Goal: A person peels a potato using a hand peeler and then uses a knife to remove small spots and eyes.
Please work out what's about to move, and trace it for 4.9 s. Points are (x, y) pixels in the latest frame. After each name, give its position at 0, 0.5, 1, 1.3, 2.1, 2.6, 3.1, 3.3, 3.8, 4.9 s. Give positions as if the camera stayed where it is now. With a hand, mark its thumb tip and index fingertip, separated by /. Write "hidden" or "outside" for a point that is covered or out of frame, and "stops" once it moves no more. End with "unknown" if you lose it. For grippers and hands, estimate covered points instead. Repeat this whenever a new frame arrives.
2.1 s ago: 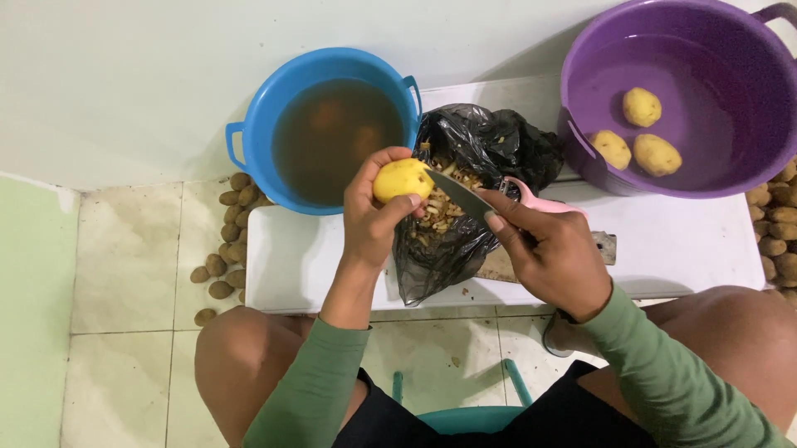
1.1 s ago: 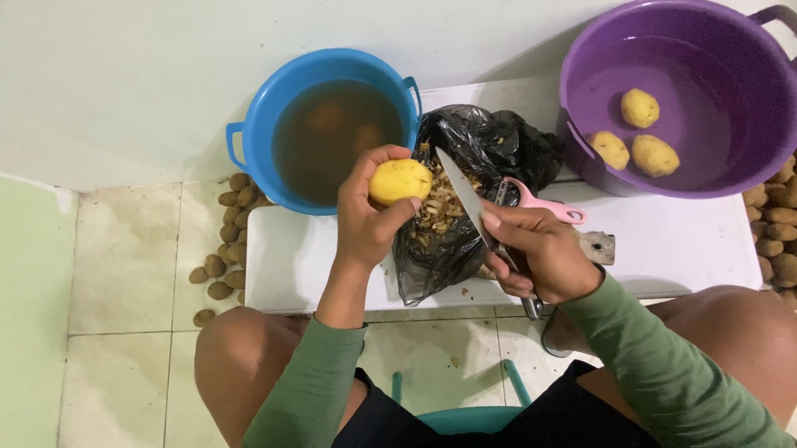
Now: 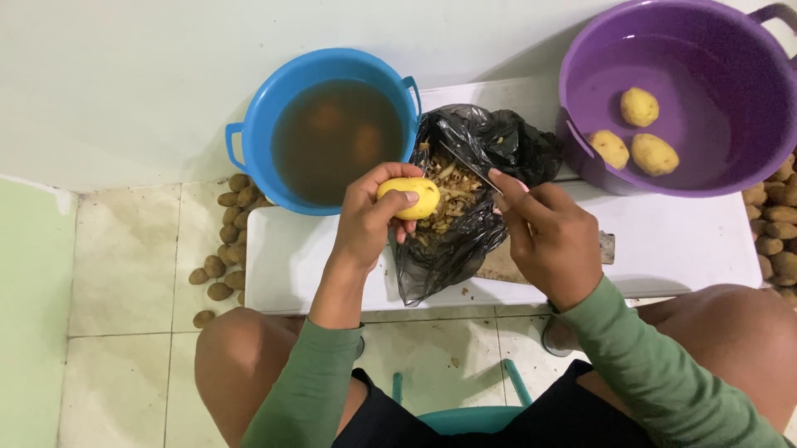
peeled yellow potato: (408, 198) (443, 216) (431, 196) (427, 186) (381, 183) (381, 184) (388, 185) (382, 180) (381, 184) (377, 189)
kitchen knife: (486, 180) (502, 193) (499, 176) (492, 165) (448, 201) (446, 206) (451, 212) (448, 200) (440, 213) (447, 196)
left hand: (412, 193)/(419, 176) (456, 225)/(455, 201) (444, 206)/(437, 173) (444, 199)/(432, 165) (346, 161)/(396, 158) (341, 157)/(393, 157) (359, 162)/(401, 164) (338, 159)/(393, 153) (337, 161)/(393, 158) (340, 159)/(394, 165)
right hand: (511, 200)/(496, 179) (466, 217)/(472, 203) (480, 191)/(484, 199) (487, 197)/(486, 173) (492, 230)/(465, 207) (495, 235)/(464, 218) (496, 244)/(467, 216) (473, 238)/(460, 208) (479, 246)/(456, 224) (478, 235)/(460, 208)

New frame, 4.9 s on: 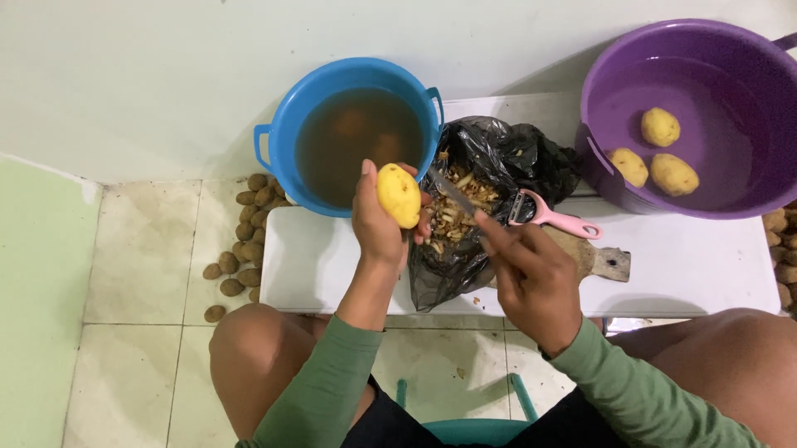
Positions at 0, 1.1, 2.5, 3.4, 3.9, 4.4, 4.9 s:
peeled yellow potato: (398, 195) (405, 195) (409, 207) (403, 202) (410, 202) (410, 201) (425, 208)
kitchen knife: (467, 205) (470, 215) (477, 223) (474, 225) (470, 221) (468, 220) (479, 218)
left hand: (364, 165)/(416, 173) (384, 166)/(426, 173) (403, 169)/(438, 195) (394, 163)/(431, 191) (398, 164)/(434, 192) (396, 162)/(436, 189) (417, 171)/(453, 199)
right hand: (496, 244)/(480, 218) (510, 240)/(491, 222) (521, 248)/(494, 230) (511, 251)/(490, 232) (508, 251)/(487, 230) (489, 249)/(477, 224) (503, 236)/(487, 216)

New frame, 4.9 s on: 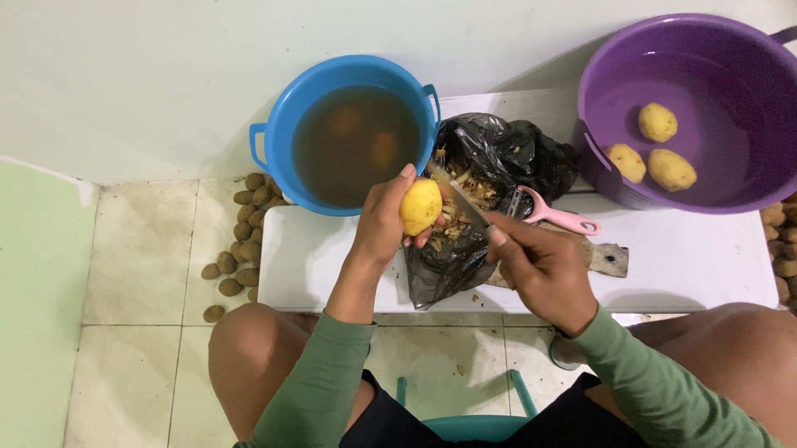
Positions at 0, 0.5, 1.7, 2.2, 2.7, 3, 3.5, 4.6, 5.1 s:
peeled yellow potato: (420, 207) (411, 205) (397, 196) (397, 195) (412, 205) (418, 201) (395, 197) (404, 206) (402, 205)
kitchen knife: (474, 215) (485, 203) (472, 220) (474, 218) (490, 228) (491, 218) (525, 183) (483, 248) (475, 251)
left hand: (411, 170)/(448, 197) (410, 187)/(418, 174) (377, 166)/(408, 168) (378, 167)/(410, 168) (405, 176)/(427, 185) (407, 171)/(429, 178) (384, 172)/(407, 174) (402, 184)/(419, 186) (401, 181)/(418, 187)
right hand: (498, 233)/(483, 214) (514, 223)/(500, 215) (513, 246)/(491, 228) (518, 246)/(493, 225) (528, 251)/(511, 229) (531, 244)/(509, 221) (543, 212)/(540, 187) (509, 248)/(492, 249) (501, 251)/(481, 262)

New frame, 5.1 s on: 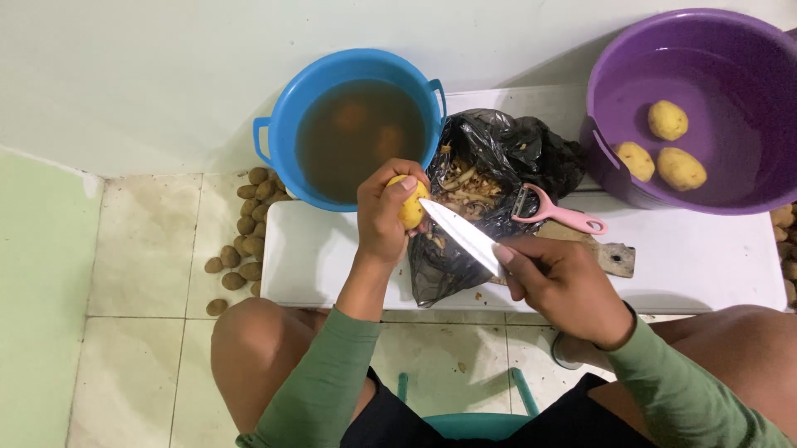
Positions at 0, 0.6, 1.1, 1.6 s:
left hand: (408, 177)/(425, 183) (388, 162)/(414, 173) (394, 164)/(414, 174) (401, 159)/(419, 173)
right hand: (508, 250)/(487, 261) (498, 249)/(477, 245) (501, 249)/(481, 247) (496, 252)/(475, 267)

